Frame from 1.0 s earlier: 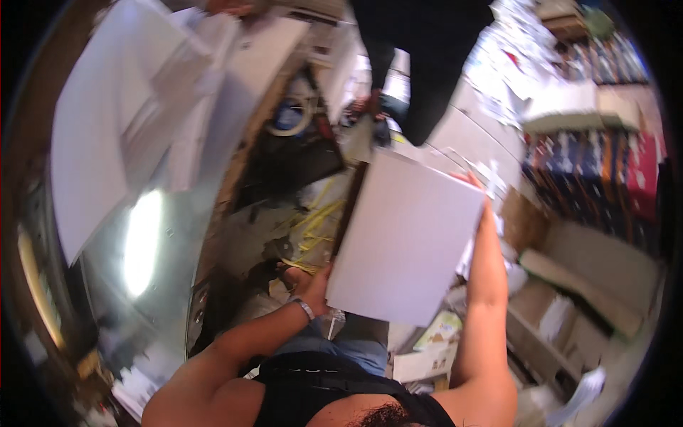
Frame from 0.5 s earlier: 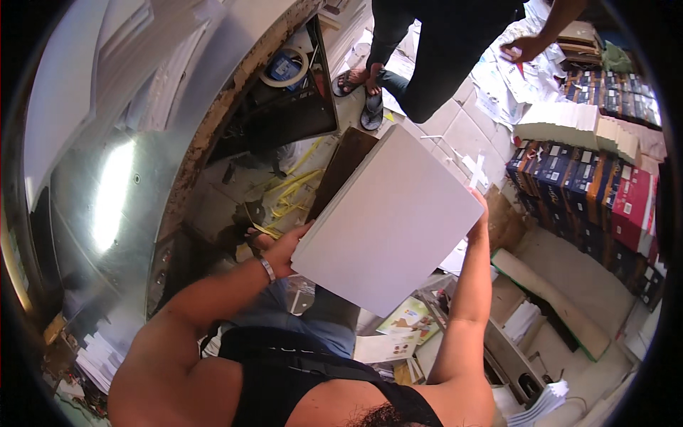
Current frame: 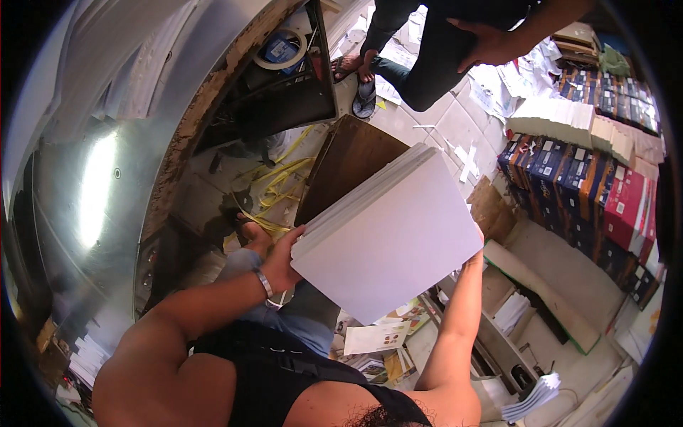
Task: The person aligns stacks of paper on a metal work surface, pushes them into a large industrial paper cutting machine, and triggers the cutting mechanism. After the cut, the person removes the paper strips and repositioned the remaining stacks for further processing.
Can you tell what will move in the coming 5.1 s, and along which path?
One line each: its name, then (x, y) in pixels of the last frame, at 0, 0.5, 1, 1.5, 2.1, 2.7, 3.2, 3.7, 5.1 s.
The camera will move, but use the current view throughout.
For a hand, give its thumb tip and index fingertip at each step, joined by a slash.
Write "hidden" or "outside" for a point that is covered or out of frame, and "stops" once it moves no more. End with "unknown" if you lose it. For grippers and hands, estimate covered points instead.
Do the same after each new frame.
thick stack of white paper: (388, 235) (389, 239) (394, 241) (407, 244) (414, 364) hidden hidden hidden (40, 89)
left hand: (303, 222)/(324, 231) (294, 228)/(340, 226) (302, 207)/(344, 214) (326, 204)/(334, 211) unknown
right hand: (467, 215)/(459, 208) (463, 191)/(445, 191) (472, 219)/(450, 212) (481, 241)/(453, 226) (514, 228)/(407, 151) unknown

